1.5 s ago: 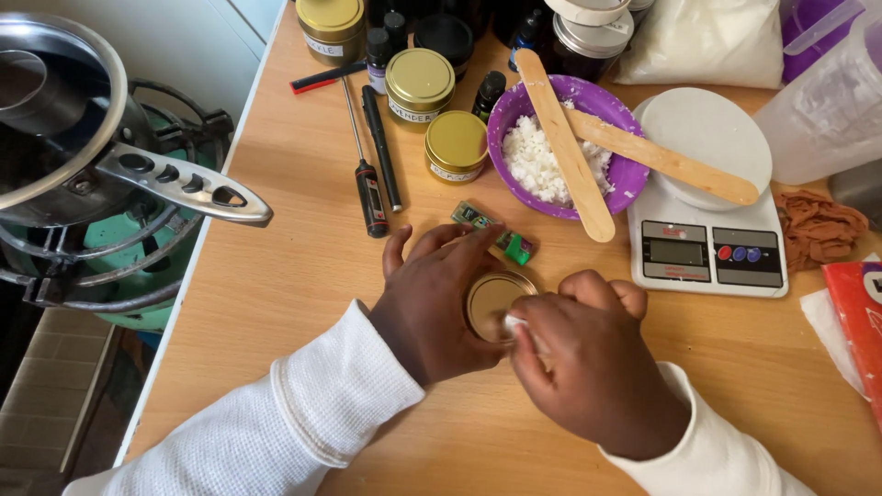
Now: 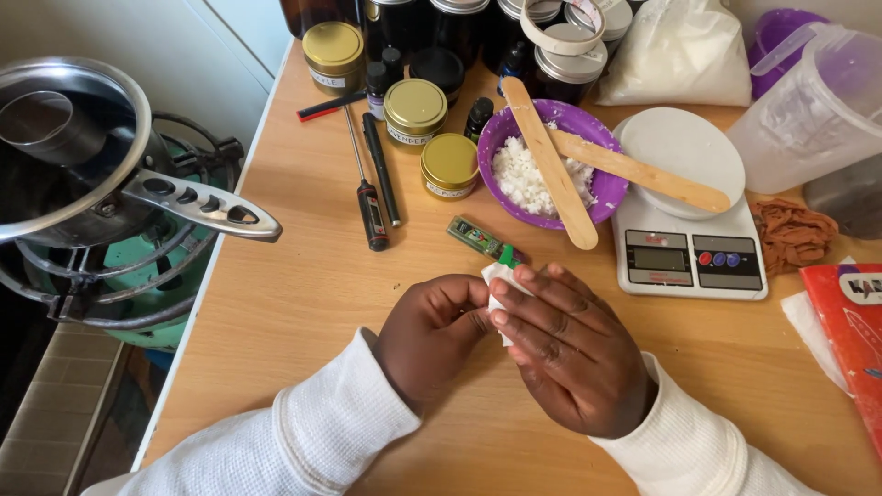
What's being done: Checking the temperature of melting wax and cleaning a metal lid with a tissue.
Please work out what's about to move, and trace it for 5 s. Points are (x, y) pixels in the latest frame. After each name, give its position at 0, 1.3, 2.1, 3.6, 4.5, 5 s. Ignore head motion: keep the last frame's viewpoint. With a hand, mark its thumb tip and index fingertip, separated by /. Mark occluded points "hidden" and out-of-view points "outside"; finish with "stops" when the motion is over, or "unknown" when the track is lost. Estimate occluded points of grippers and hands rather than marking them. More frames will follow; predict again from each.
round gold metal lid: hidden (509, 283) (527, 288) (491, 268) stops
crumpled white tissue: (500, 292) (539, 274) (499, 262) (514, 274) (529, 281) (529, 292)
left hand: (505, 309)/(516, 309) (504, 312)/(505, 304) (482, 311)/(519, 326) (506, 304)/(495, 306) (513, 314)/(513, 312) (511, 318)/(508, 312)
right hand: (522, 348)/(496, 315) (535, 295)/(525, 250) (550, 299)/(516, 243) (530, 320)/(515, 264) (534, 324)/(532, 266) (554, 324)/(536, 279)

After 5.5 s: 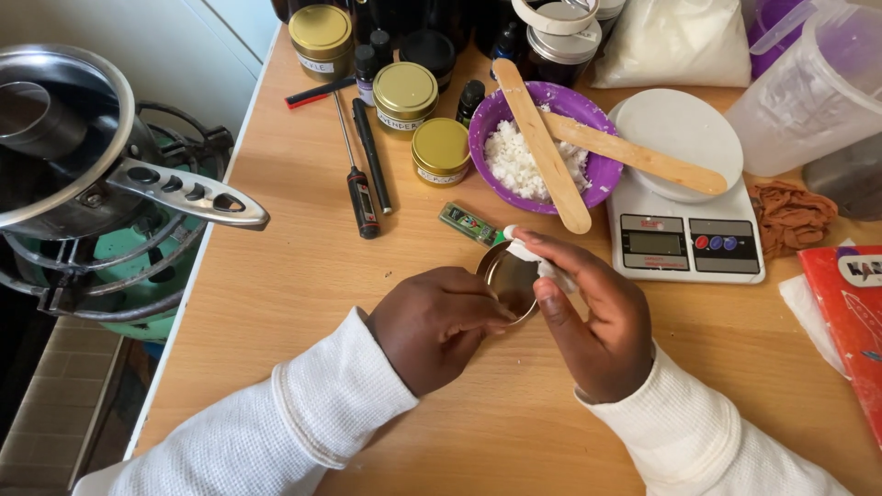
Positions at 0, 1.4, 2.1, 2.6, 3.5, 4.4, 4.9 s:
round gold metal lid: (509, 282) (496, 297) (482, 257) (492, 262) (535, 277) (529, 273) (526, 270)
crumpled white tissue: (532, 256) (504, 268) (509, 270) (525, 278) (500, 322) (513, 275) (551, 277)
left hand: (488, 316)/(513, 326) (498, 299)/(495, 297) (496, 297)/(494, 297) (508, 309)/(504, 304) (506, 311)/(520, 310) (497, 292)/(503, 297) (505, 314)/(510, 300)
right hand: (542, 285)/(526, 240) (476, 333)/(499, 247) (495, 342)/(499, 254) (512, 329)/(516, 242) (538, 311)/(507, 290) (487, 305)/(495, 261) (497, 312)/(512, 251)

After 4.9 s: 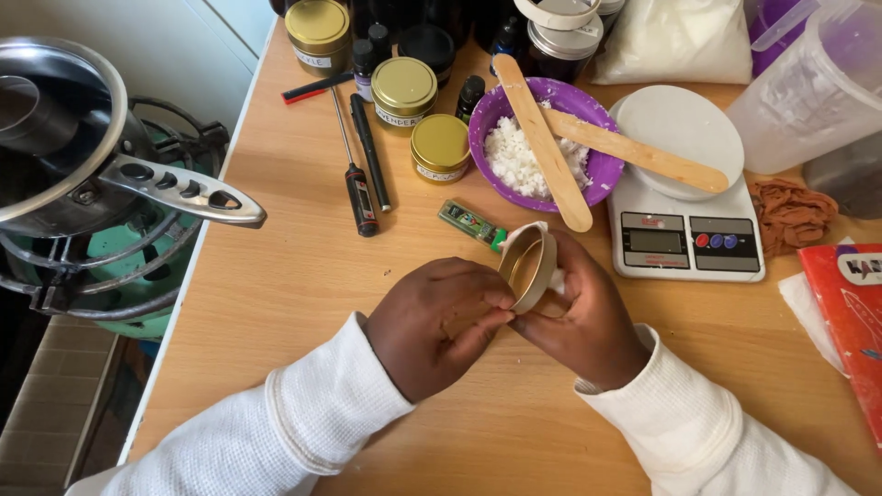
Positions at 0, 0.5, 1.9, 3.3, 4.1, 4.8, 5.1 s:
round gold metal lid: (528, 269) (494, 259) (504, 255) (474, 306) (489, 295) (501, 315) (501, 315)
crumpled white tissue: (553, 276) (511, 310) (517, 313) (494, 279) (500, 311) (519, 269) (565, 264)
left hand: (506, 313)/(512, 299) (492, 309)/(498, 298) (497, 299)/(508, 289) (505, 340)/(499, 218) (493, 343)/(494, 236) (511, 381)/(493, 221) (476, 269)/(498, 226)
right hand: (497, 310)/(513, 249) (542, 317)/(499, 269) (534, 267)/(504, 249) (498, 346)/(478, 335) (505, 331)/(520, 343) (524, 273)/(532, 277) (591, 275)/(589, 262)

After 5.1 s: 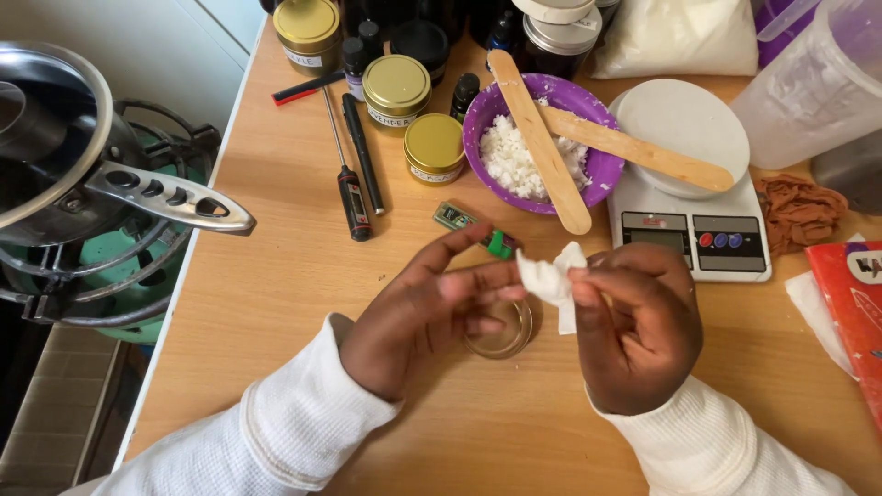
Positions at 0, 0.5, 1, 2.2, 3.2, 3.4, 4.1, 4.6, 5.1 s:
crumpled white tissue: (554, 280) (535, 285) (565, 268) (668, 351) stops
orange-brown cloth: (798, 214) (798, 214) (798, 214) (798, 214) (673, 235) (493, 316) (517, 341) (553, 341) (534, 315)
left hand: (466, 279)/(491, 232) (377, 210)/(481, 229) (383, 215)/(473, 200) (379, 209)/(474, 204) (385, 240)/(468, 191) (390, 262)/(462, 187) (386, 401)/(447, 200) (434, 477)/(466, 240) (398, 250)/(498, 257)
right hand: (586, 283)/(584, 269) (545, 280)/(540, 243) (592, 253)/(595, 229) (788, 245)/(733, 254) (659, 260)/(687, 198) (495, 347)/(499, 301) (500, 327)/(498, 318) (539, 280)/(524, 312) (522, 351)/(544, 291)

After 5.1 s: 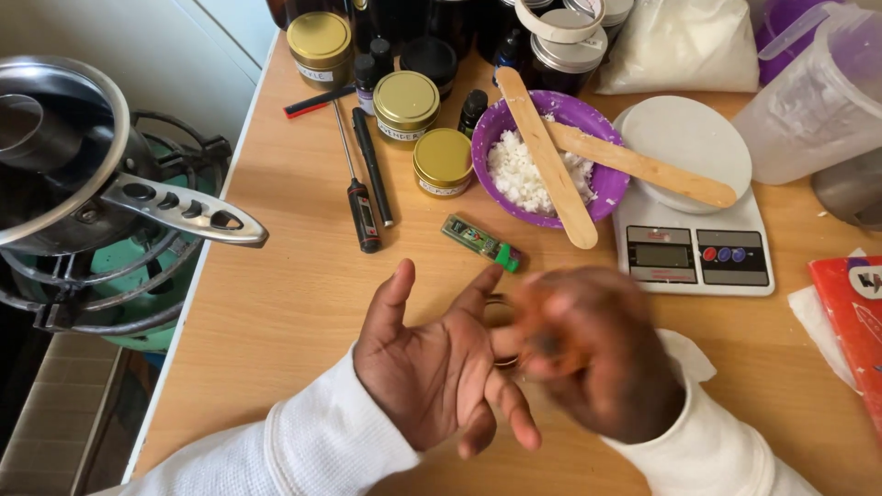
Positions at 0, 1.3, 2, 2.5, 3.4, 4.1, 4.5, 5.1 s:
orange-brown cloth: (547, 335) (521, 344) (553, 369) (511, 326) (466, 339) (493, 332) (414, 263) (517, 323)
left hand: (408, 265)/(507, 273) (429, 266)/(523, 403) (425, 328)/(555, 370) (397, 260)/(531, 260) (323, 222)/(487, 219) (528, 365)/(521, 265) (432, 264)/(423, 207) (550, 365)/(585, 324)
right hand: (533, 368)/(554, 308) (519, 402)/(477, 344) (553, 316)/(525, 341) (514, 347)/(502, 288) (475, 394)/(448, 384) (543, 339)/(498, 288) (637, 263)/(480, 257) (641, 275)/(485, 281)

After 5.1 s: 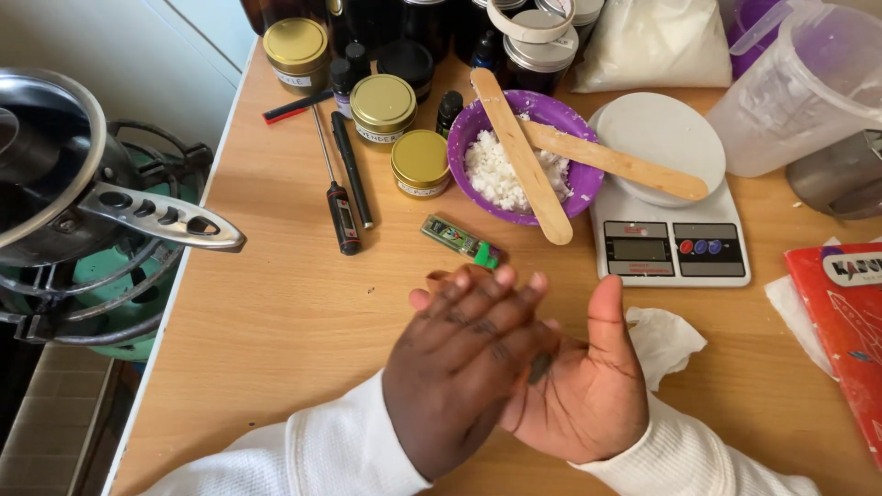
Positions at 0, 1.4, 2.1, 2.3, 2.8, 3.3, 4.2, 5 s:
orange-brown cloth: (485, 324) (470, 300) (510, 334) (510, 334) (537, 347) (564, 339) (499, 286) (533, 326)
left hand: (519, 364)/(555, 324) (468, 293)/(475, 234) (498, 339)/(507, 262) (506, 354)/(498, 270) (533, 384)/(562, 318) (593, 439)/(624, 398) (511, 412)/(567, 335) (474, 360)/(475, 309)
right hand: (611, 274)/(459, 283) (639, 347)/(463, 283) (627, 365)/(499, 259) (628, 364)/(505, 245) (665, 352)/(566, 222) (693, 279)/(555, 199) (551, 266)/(471, 259) (561, 289)/(519, 276)

